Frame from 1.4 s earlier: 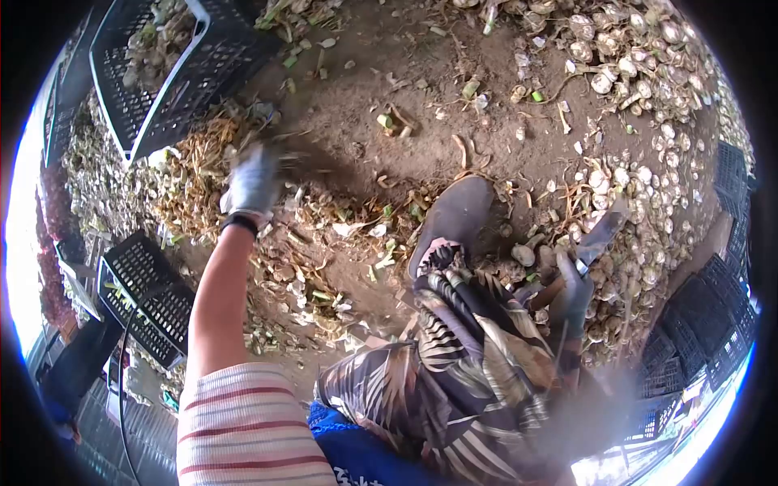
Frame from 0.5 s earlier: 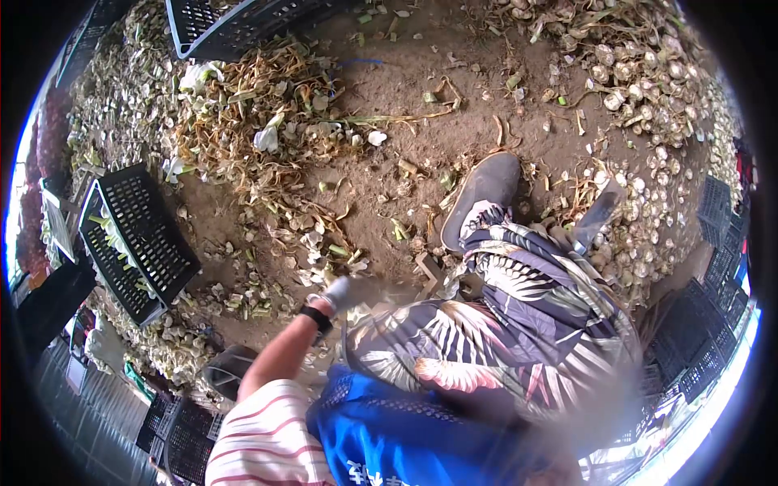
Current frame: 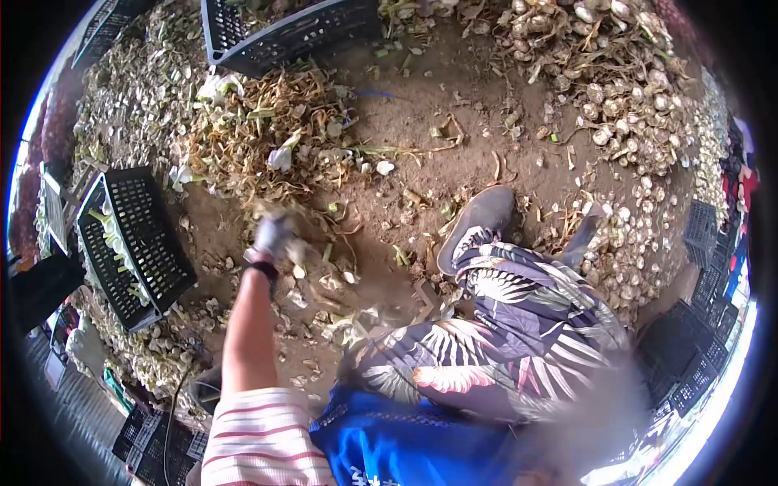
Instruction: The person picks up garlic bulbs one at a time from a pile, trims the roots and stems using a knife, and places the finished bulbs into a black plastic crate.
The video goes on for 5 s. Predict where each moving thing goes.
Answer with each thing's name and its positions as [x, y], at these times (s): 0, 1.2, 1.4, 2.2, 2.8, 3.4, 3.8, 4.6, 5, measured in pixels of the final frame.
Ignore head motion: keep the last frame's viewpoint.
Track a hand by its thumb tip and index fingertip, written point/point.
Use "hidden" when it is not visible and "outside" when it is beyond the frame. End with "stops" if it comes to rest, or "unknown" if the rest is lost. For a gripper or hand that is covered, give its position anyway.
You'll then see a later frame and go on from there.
cleaver knife with wooden handle: [580, 241] [696, 343] [700, 308] [685, 259] [715, 363] hidden hidden [635, 208] [633, 211]
bunch of untrimmed garlic: hidden hidden hidden hidden hidden hidden hidden [689, 95] [633, 83]
left hand: [287, 214]/[290, 208] [377, 234]/[370, 226] [376, 232]/[368, 228] [407, 183]/[393, 188] [389, 154]/[381, 163] [414, 54]/[417, 73] outside [671, 118]/[678, 105] [621, 108]/[615, 83]
right hand: [540, 267]/[535, 263] [696, 336]/[691, 321] [695, 307]/[689, 294] [679, 266]/[666, 258] [705, 367]/[703, 345] unknown

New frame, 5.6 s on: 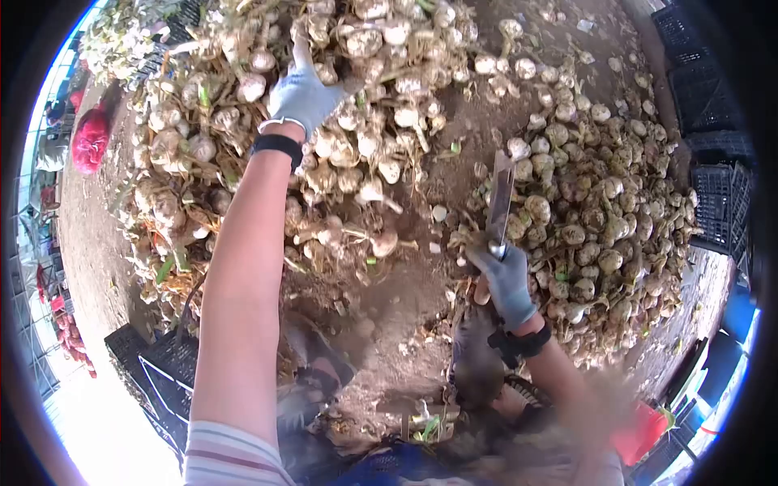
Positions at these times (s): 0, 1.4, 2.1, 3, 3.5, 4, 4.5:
cleaver knife with wooden handle: [500, 213] [401, 317] [457, 250] [504, 213] [422, 299] [412, 305] [449, 269]
garlic bulb with green stem: hidden [398, 284] [371, 289] hidden hidden hidden hidden
large garlic bulb: [384, 243] [384, 243] [384, 243] [431, 237] [417, 274] [417, 276] [425, 312]
left hand: [357, 87]/[296, 41] [400, 309]/[384, 276] [386, 302]/[389, 278] [431, 252]/[427, 221] [428, 304]/[421, 282] [424, 311]/[402, 264] [439, 341]/[433, 291]
right hand: [471, 249]/[472, 242] [445, 319]/[440, 303] [430, 305]/[427, 295] [471, 253]/[468, 243] [457, 301]/[456, 284] [458, 311]/[457, 298] [469, 301]/[470, 290]

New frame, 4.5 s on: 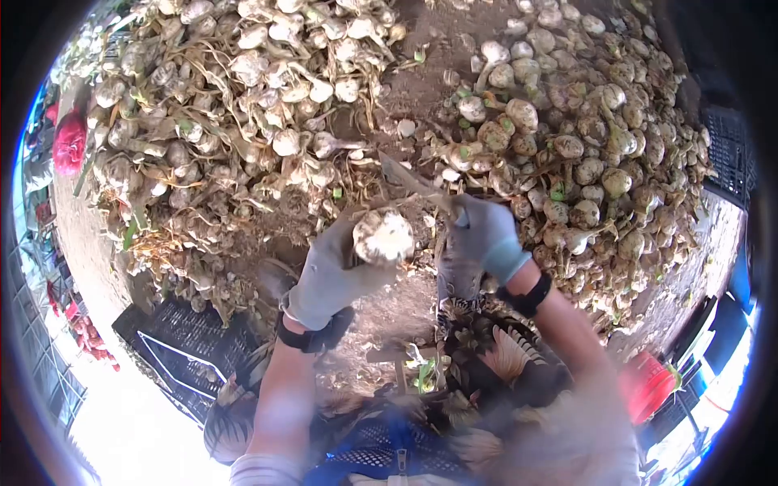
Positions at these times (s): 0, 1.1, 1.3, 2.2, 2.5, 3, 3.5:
cleaver knife with wooden handle: [419, 188] [441, 168] [445, 164] [385, 190] [357, 230] [436, 139] [424, 167]
large garlic bulb: [383, 237] [557, 76] hidden hidden hidden hidden hidden
pinkish garlic bulb with stem: [325, 145] [325, 145] [330, 152] [368, 199] [364, 201] [332, 195] [653, 236]
left hand: [398, 271]/[386, 209] [492, 122]/[490, 74] [376, 133]/[377, 111] [379, 207]/[382, 184] [359, 240]/[348, 204] [359, 211]/[361, 190] [403, 133]/[345, 98]
right hand: [446, 225]/[447, 212] [420, 225]/[420, 217] [431, 209]/[433, 208] [418, 211]/[414, 189] [414, 226]/[409, 214] [404, 209]/[396, 196] [424, 209]/[431, 201]

